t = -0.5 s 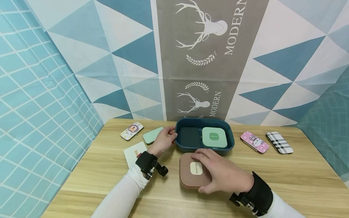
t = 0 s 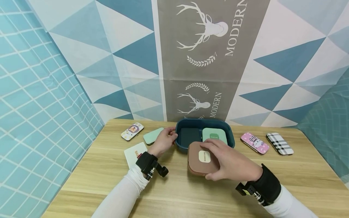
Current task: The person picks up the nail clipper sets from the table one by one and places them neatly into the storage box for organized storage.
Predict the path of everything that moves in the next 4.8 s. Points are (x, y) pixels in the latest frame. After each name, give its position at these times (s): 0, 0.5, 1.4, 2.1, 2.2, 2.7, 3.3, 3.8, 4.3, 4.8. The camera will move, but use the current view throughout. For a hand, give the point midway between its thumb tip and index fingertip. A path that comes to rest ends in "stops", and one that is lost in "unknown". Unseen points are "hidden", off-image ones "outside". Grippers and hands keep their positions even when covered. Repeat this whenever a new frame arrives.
brown square case: (203, 159) (210, 148) (216, 134) stops
right hand: (200, 161) (206, 151) (212, 137) stops

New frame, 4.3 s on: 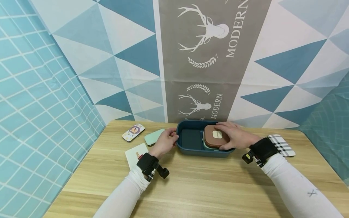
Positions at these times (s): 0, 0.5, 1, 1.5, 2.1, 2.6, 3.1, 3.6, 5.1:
right hand: (215, 138) (215, 136) (217, 135) (223, 132) (233, 128) (241, 128) (246, 130) (250, 134) (252, 143)

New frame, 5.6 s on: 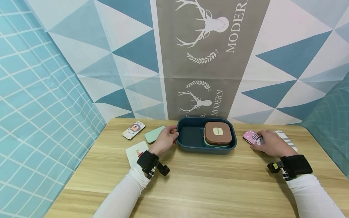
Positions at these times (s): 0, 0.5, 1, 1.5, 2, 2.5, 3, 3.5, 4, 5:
pink cartoon case: (256, 140) (255, 139) (254, 139) (255, 137) (254, 130) (246, 121) (241, 117) (234, 114) (223, 112) (199, 116)
right hand: (253, 141) (253, 141) (252, 141) (253, 140) (253, 133) (244, 124) (240, 120) (232, 117) (223, 115) (198, 117)

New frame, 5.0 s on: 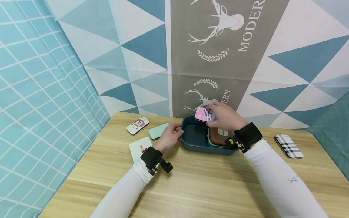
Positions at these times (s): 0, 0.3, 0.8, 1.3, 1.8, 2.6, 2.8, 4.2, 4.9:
pink cartoon case: (207, 115) (202, 117) (196, 121) (194, 124) (194, 126) stops
right hand: (204, 116) (199, 118) (193, 122) (192, 125) (192, 128) (193, 130) (193, 130) (194, 128) (199, 125)

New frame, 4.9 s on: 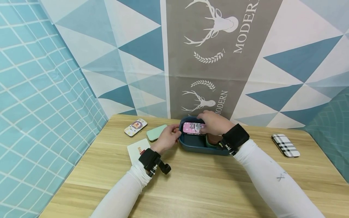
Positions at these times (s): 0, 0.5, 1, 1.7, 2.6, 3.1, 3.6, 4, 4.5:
right hand: (196, 125) (198, 125) (203, 123) (210, 123) (226, 124) (241, 127) (256, 131) (264, 133) (273, 137)

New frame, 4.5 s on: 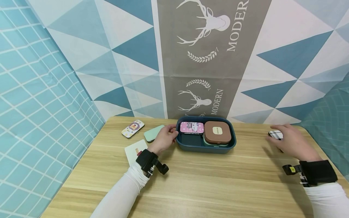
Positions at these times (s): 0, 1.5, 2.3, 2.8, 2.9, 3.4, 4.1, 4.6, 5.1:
right hand: (269, 133) (281, 141) (281, 143) (283, 143) (283, 143) (282, 143) (281, 141) (280, 139) (277, 137)

